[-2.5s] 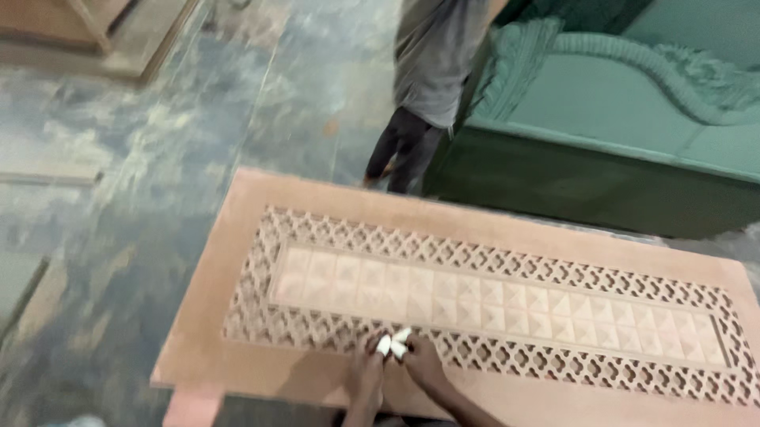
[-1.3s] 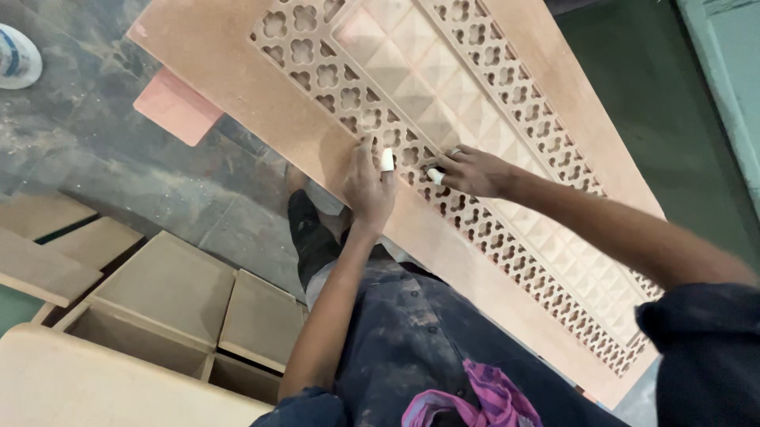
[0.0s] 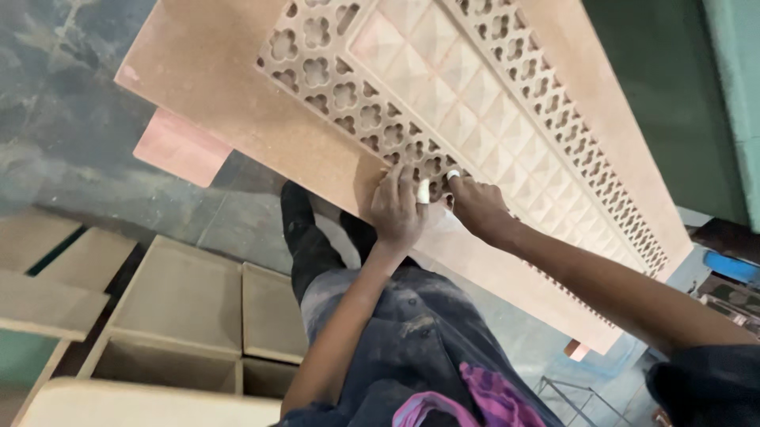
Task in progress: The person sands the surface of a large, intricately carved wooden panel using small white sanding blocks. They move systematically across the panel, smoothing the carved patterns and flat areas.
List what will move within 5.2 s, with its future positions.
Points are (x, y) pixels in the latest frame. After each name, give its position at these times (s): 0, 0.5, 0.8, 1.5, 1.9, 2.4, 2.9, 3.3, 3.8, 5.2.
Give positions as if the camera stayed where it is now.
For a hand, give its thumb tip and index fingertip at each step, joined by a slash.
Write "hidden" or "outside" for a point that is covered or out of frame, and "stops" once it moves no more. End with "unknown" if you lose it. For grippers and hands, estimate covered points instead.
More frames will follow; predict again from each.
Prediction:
left hand: (426, 181)/(410, 162) (426, 178)/(410, 161) (427, 184)/(416, 164) (429, 189)/(421, 172) (426, 211)/(430, 184) (431, 198)/(436, 174) (423, 200)/(431, 177) (415, 192)/(422, 172) (420, 185)/(429, 161) (544, 179)/(558, 153)
right hand: (457, 192)/(463, 181) (451, 205)/(443, 193) (454, 206)/(449, 193) (455, 196)/(451, 183) (440, 204)/(447, 193) (430, 219)/(427, 205) (434, 217)/(435, 209) (445, 223)/(444, 215) (425, 227)/(422, 219) (418, 220)/(419, 220)

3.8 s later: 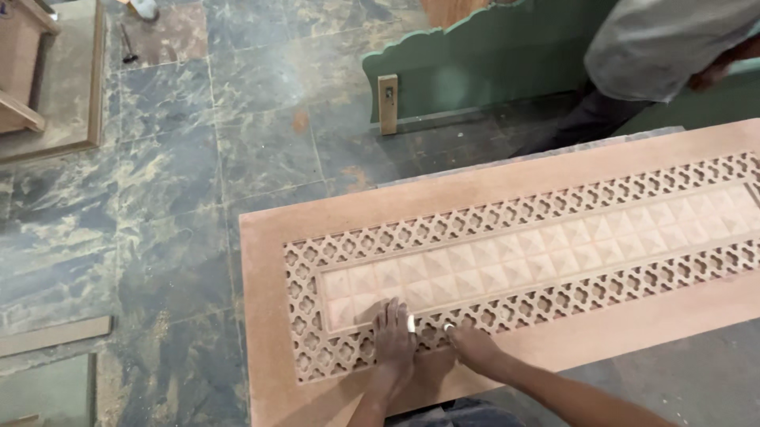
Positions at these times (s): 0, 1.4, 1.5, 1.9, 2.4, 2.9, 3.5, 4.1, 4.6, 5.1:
left hand: (412, 325)/(404, 307) (406, 296)/(406, 274) (403, 298)/(404, 271) (441, 282)/(448, 253) (463, 250)/(471, 225) (423, 294)/(413, 274) (428, 320)/(413, 287) (425, 317)/(411, 288) (417, 316)/(410, 290) (418, 311)/(410, 288)
right hand: (458, 343)/(453, 338) (449, 342)/(454, 340) (451, 340)/(455, 339) (451, 342)/(455, 338) (447, 342)/(454, 340) (466, 328)/(463, 330) (462, 345)/(460, 339) (466, 336)/(462, 332) (466, 344)/(460, 335) (470, 344)/(460, 339)

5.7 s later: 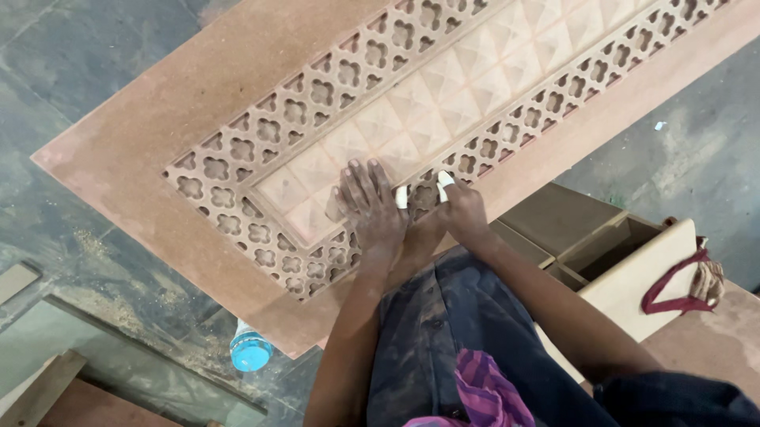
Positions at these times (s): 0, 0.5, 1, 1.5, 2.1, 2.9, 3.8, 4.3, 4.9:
small dark folded piece of sandpaper: (441, 178) (439, 181) (486, 176) (451, 185) (443, 179) (445, 179) (428, 190) (476, 196) (462, 200)
left hand: (400, 189)/(371, 161) (402, 191)/(372, 165) (403, 199)/(374, 167) (407, 192)/(377, 168) (406, 193)/(376, 167) (404, 191)/(377, 169) (404, 189)/(378, 166) (401, 192)/(381, 167) (472, 201)/(465, 202)
right hand: (445, 185)/(440, 183) (443, 205)/(444, 196) (495, 192)/(487, 183) (462, 196)/(455, 190) (460, 180)/(456, 176) (461, 195)/(451, 183) (437, 211)/(434, 202) (494, 205)/(478, 198) (507, 174)/(492, 171)

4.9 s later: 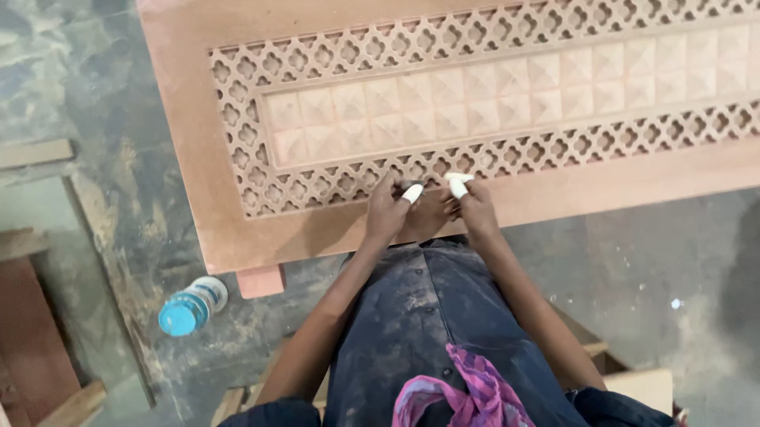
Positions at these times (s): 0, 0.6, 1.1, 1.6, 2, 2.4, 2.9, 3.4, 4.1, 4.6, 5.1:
small dark folded piece of sandpaper: (407, 186) (416, 178) (457, 156) (436, 155) (433, 158) (435, 164) (439, 167) (440, 167) (419, 170) hidden hidden
left hand: (415, 191)/(410, 189) (402, 187)/(421, 170) (443, 170)/(447, 159) (432, 160)/(428, 155) (424, 162)/(433, 159) (428, 174)/(434, 164) (427, 184)/(437, 171) (432, 186)/(439, 176) (413, 177)/(423, 169) (418, 185)/(429, 176) (420, 182)/(427, 173)
right hand: (454, 187)/(445, 183) (472, 171)/(471, 161) (472, 162)/(466, 141) (445, 159)/(443, 133) (450, 160)/(444, 136) (448, 162)/(445, 138) (450, 161)/(447, 139) (455, 158)/(452, 129) (491, 165)/(487, 154) (487, 181)/(490, 171) (484, 177)/(491, 167)

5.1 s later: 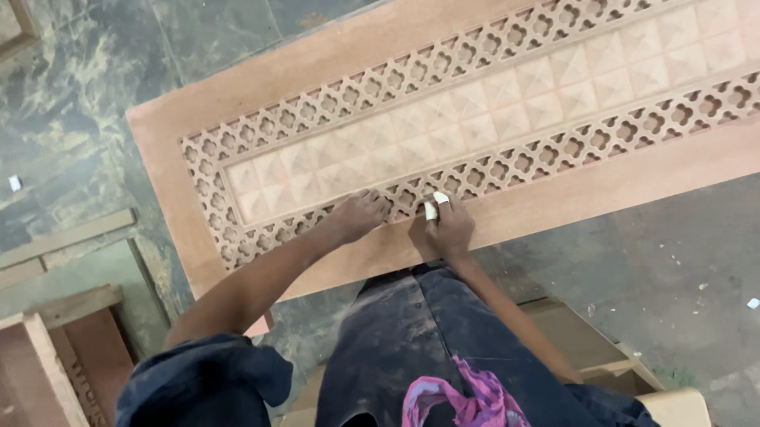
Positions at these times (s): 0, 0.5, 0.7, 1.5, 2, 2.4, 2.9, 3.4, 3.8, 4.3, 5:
small dark folded piece of sandpaper: hidden hidden hidden hidden (394, 211) (363, 213) (385, 227) (396, 215) (418, 203) (412, 206) (424, 209)
left hand: (374, 221)/(381, 211) (386, 217)/(392, 205) (387, 221)/(390, 210) (391, 214)/(387, 213) (389, 210)/(393, 217) (355, 224)/(363, 215) (385, 239)/(375, 216) (383, 228)/(369, 207) (371, 227)/(358, 211) (376, 225)/(361, 207) (370, 221)/(361, 212)
right hand: (428, 207)/(433, 196) (425, 208)/(432, 199) (422, 212)/(433, 201) (418, 218)/(427, 189) (416, 221)/(421, 196) (420, 207)/(421, 194) (401, 228)/(397, 219) (403, 219)/(395, 214) (433, 216)/(420, 211) (431, 223)/(414, 209) (436, 215)/(418, 205)

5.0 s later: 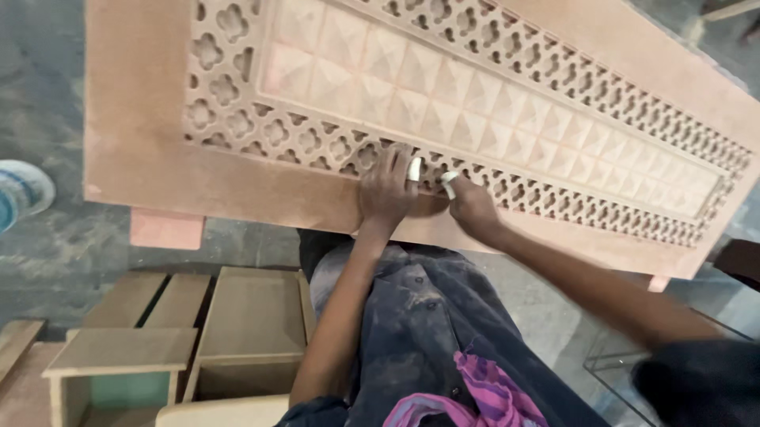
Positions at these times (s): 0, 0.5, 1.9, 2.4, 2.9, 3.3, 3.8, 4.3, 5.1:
small dark folded piece of sandpaper: (444, 180) (444, 181) (440, 176) (444, 169) (444, 165) (458, 156) (474, 147) (452, 166) (455, 178)
left hand: (414, 167)/(409, 151) (416, 168)/(410, 148) (418, 166)/(408, 156) (413, 163)/(405, 154) (413, 160)/(405, 150) (412, 162)/(405, 149) (410, 159)/(399, 147) (410, 161)/(394, 145) (413, 161)/(401, 147)
right hand: (454, 193)/(440, 173) (456, 191)/(443, 176) (455, 191)/(444, 186) (463, 178)/(464, 171) (456, 174)/(444, 159) (470, 169)/(462, 160) (489, 155)/(473, 154) (460, 173)/(459, 168) (469, 193)/(461, 193)

